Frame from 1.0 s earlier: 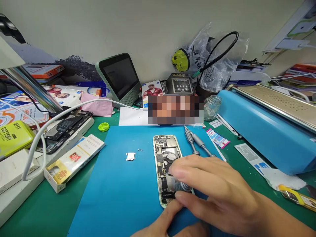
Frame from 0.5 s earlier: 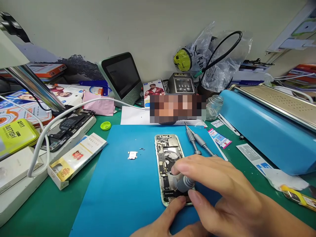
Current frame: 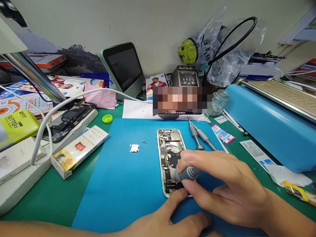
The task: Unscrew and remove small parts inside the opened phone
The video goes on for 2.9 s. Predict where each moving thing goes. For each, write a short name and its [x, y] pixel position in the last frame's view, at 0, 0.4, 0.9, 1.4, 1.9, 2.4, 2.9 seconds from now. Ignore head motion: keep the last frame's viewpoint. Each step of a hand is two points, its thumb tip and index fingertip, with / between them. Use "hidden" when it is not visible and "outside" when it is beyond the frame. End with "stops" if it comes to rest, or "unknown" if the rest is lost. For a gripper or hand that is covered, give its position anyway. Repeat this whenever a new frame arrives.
gray precision screwdriver: [188, 174] [190, 167] [191, 167] [203, 146] [203, 143] [210, 142] [200, 157]
right hand: [189, 177]/[180, 156] [189, 173]/[181, 144] [189, 171]/[184, 143] [197, 146]/[195, 120] [197, 144]/[195, 119] [204, 140]/[201, 116] [196, 156]/[188, 132]

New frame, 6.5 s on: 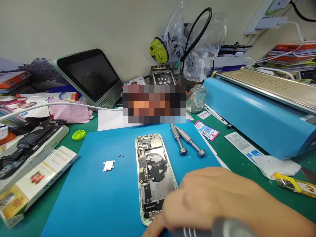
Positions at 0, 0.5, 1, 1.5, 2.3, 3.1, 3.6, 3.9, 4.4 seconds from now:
gray precision screwdriver: hidden [229, 129] [207, 177] [195, 182] [192, 202] [182, 196] [182, 191] stops

